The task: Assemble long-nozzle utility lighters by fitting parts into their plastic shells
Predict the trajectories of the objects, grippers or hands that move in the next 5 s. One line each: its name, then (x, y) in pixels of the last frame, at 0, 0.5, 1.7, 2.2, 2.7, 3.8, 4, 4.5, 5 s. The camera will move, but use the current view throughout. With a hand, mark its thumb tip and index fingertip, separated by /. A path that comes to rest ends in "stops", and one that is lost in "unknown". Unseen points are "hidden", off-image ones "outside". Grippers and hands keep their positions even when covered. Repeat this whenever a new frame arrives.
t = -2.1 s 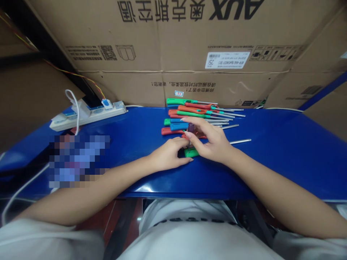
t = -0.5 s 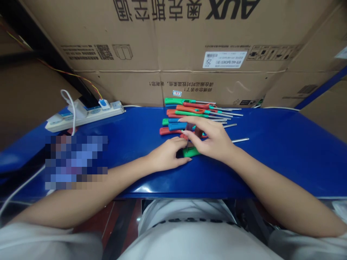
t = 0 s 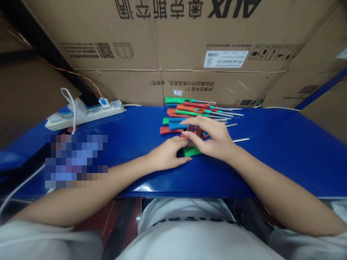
right hand: (187, 133)/(182, 125) (186, 135)/(182, 125) (190, 132)/(182, 125) (189, 134)/(180, 126) (188, 133)/(181, 127) (191, 130)/(179, 124) (187, 133)/(184, 129) (185, 135)/(182, 131) (184, 137)/(181, 133)

